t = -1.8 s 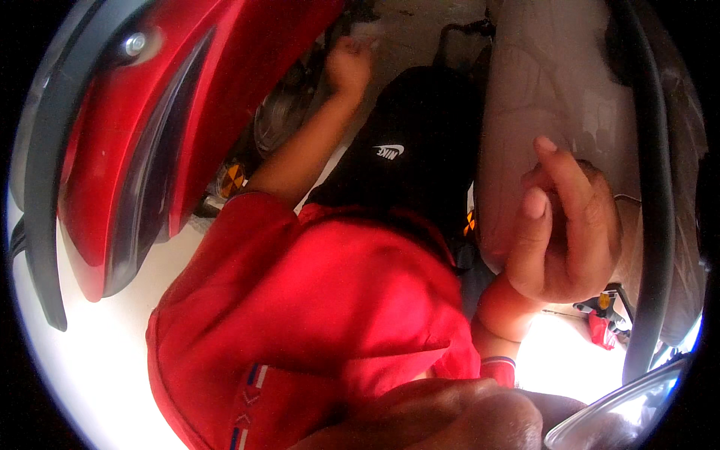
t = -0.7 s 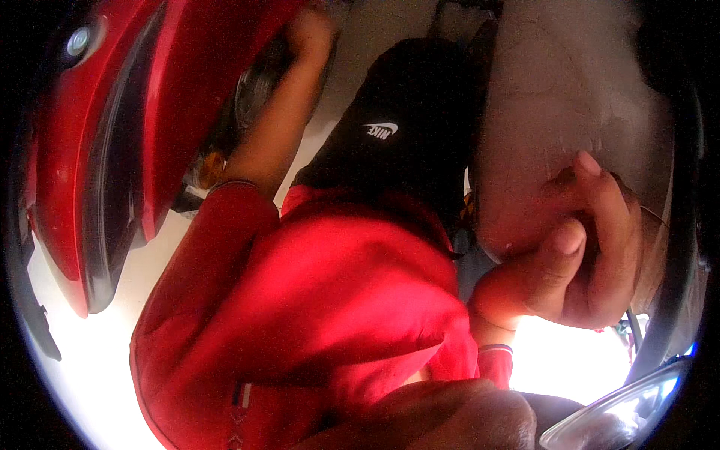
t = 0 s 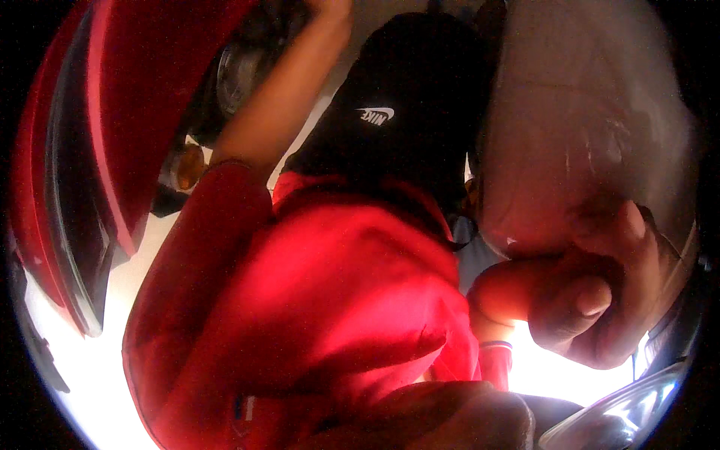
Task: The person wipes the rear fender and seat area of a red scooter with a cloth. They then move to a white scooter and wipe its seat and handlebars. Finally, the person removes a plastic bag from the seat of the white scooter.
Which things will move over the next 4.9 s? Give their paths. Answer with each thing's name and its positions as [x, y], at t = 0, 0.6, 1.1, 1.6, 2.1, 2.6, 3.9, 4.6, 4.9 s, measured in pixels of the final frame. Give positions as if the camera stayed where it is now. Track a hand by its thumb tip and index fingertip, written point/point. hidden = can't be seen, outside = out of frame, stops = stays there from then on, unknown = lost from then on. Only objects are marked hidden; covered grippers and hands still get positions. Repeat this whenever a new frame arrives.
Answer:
grey-beige cleaning cloth: hidden hidden hidden outside outside [306, 29] [246, 88] [319, 23] outside
left hand: outside [360, 4]/outside outside outside [355, 1]/outside [321, 50]/[315, 21] [258, 122]/[262, 114] [326, 42]/[329, 30] [349, 9]/outside
right hand: [605, 311]/[639, 195] [569, 331]/[649, 242] [554, 330]/[629, 233] [585, 352]/[655, 250] [571, 349]/[640, 243] [570, 324]/[601, 220] [574, 323]/[624, 236] [582, 315]/[612, 213] [566, 315]/[599, 217]

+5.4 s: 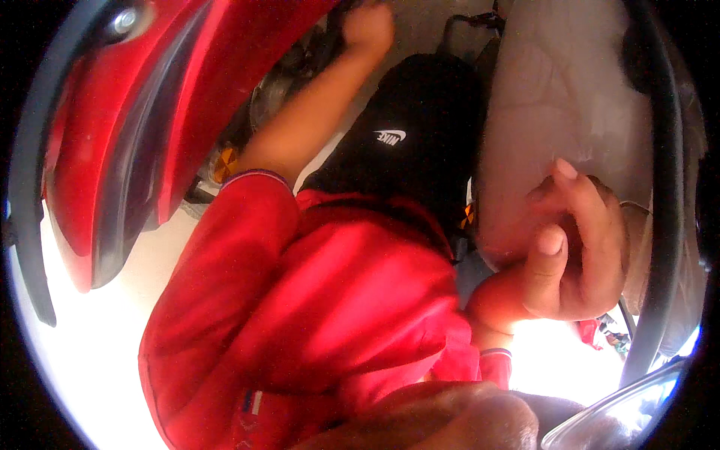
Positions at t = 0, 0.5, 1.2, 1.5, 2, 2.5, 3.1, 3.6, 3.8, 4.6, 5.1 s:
grey-beige cleaning cloth: hidden hidden hidden [459, 27] hidden hidden hidden hidden [685, 179] [605, 200] hidden
left hand: [380, 15]/[376, 12] [375, 66]/[373, 60] [393, 44]/[387, 40] [458, 38]/[451, 33] unknown
right hand: [548, 230]/[561, 163] [548, 207]/[563, 157] [523, 176]/[542, 147] [512, 184]/[531, 155] [504, 181]/[522, 156] [555, 326]/[551, 314] unknown

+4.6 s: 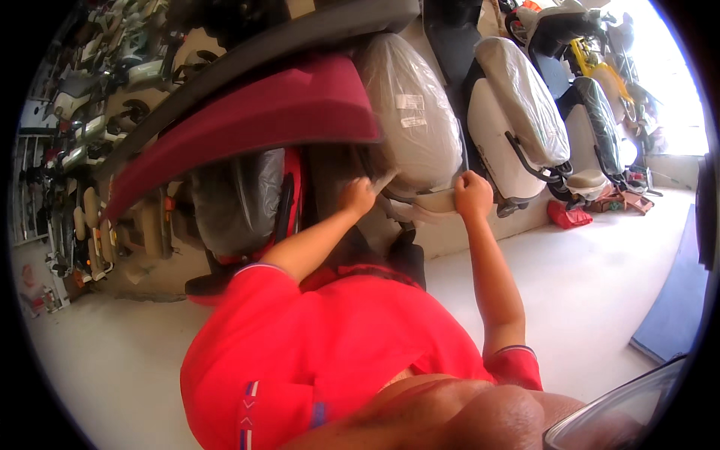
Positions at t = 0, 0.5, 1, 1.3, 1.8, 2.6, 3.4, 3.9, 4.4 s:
grey-beige cleaning cloth: [384, 181] [405, 173] [427, 176] [434, 195] [443, 194] [441, 168] [212, 224] [211, 275] [300, 252]
left hand: [368, 187]/[368, 186] [394, 185]/[395, 174] [416, 190]/[413, 187] [427, 209]/[423, 205] [438, 209]/[436, 206] [436, 180]/[435, 174] [204, 248]/[194, 239] [216, 289]/[208, 281] [292, 273]/[286, 266]
right hand: [461, 179]/[462, 181] [435, 181]/[437, 185] [435, 193]/[434, 196] [440, 208]/[441, 210] [448, 208]/[451, 210] [461, 175]/[461, 175] [467, 170]/[467, 169] stops

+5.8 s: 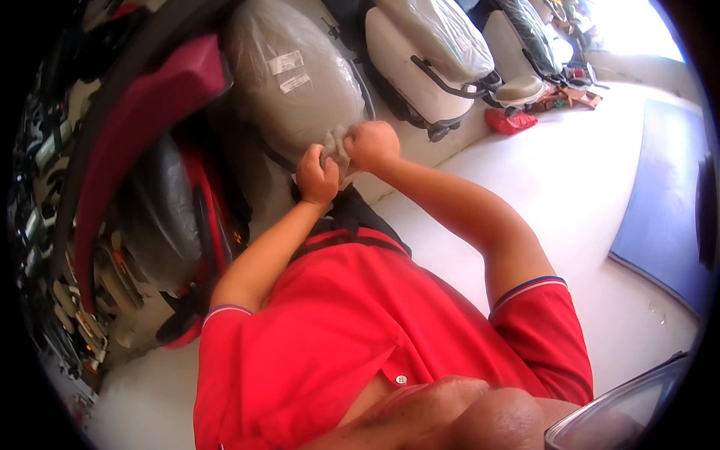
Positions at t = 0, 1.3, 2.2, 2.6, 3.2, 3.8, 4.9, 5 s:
grey-beige cleaning cloth: [335, 148] [332, 155] [336, 145] [341, 146] [343, 142] [314, 153] [323, 137] [331, 130]
left hand: [329, 159]/[324, 150] [328, 169]/[324, 159] [328, 155]/[323, 146] [334, 153]/[329, 145] [335, 150]/[329, 144] [310, 162]/[304, 157] [330, 143]/[325, 150] [332, 140]/[327, 147]
right hand: [348, 139]/[356, 142] [346, 148]/[351, 151] [366, 129]/[365, 119] [356, 181]/[357, 170] [380, 182]/[383, 176] [493, 87]/[495, 78] [498, 76]/[500, 72] [501, 75]/[503, 73]

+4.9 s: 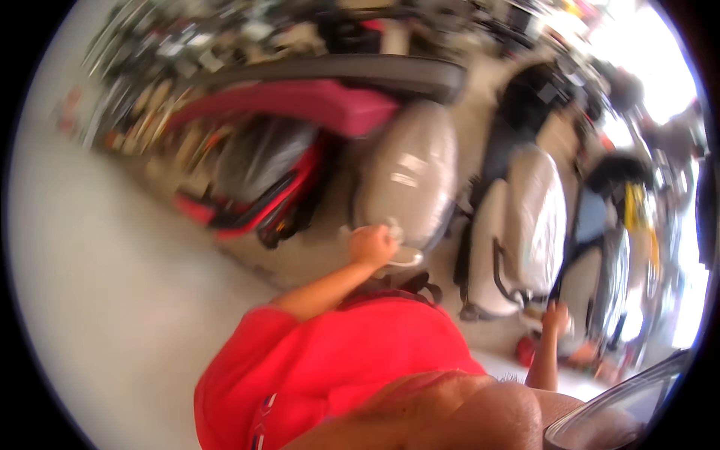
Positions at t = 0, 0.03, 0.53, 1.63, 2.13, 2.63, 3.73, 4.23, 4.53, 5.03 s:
grey-beige cleaning cloth: [390, 229] [399, 230] [397, 227] [392, 230] [385, 234] [371, 228] [358, 231] [362, 234] [364, 234] [368, 234]
left hand: [390, 237]/[383, 238] [393, 236]/[387, 237] [403, 237]/[399, 235] [390, 234]/[384, 235] [376, 235]/[373, 231] [359, 229]/[356, 224] [346, 229]/[343, 225] [349, 234]/[346, 230] [350, 235]/[348, 230] [355, 236]/[351, 232]
right hand: [550, 304]/[556, 303] [553, 304]/[557, 304] [559, 295]/[568, 294] [550, 302]/[552, 305] [550, 309]/[548, 310] [541, 310]/[539, 313] stops

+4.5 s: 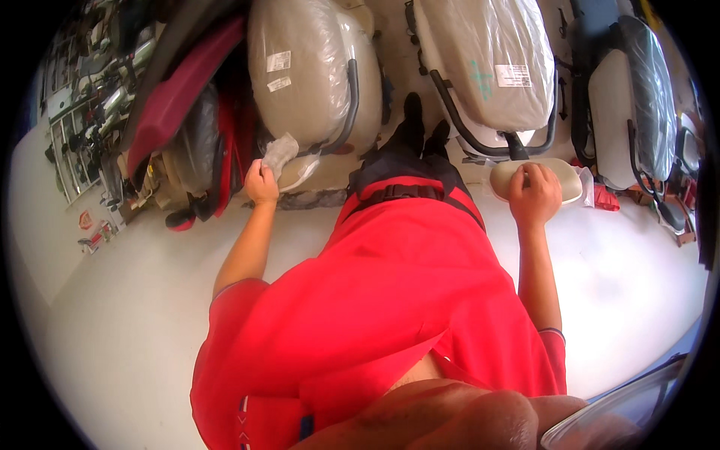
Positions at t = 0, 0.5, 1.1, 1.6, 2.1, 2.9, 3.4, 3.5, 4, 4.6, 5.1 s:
right hand: [524, 170]/[524, 171] [526, 168]/[526, 170] [534, 170]/[534, 172] [537, 172]/[538, 175] [541, 172]/[541, 174] [534, 176]/[534, 177] [525, 175]/[526, 177] [524, 174]/[525, 178] [523, 171]/[524, 175] [526, 176]/[526, 179] [530, 184]/[531, 187]

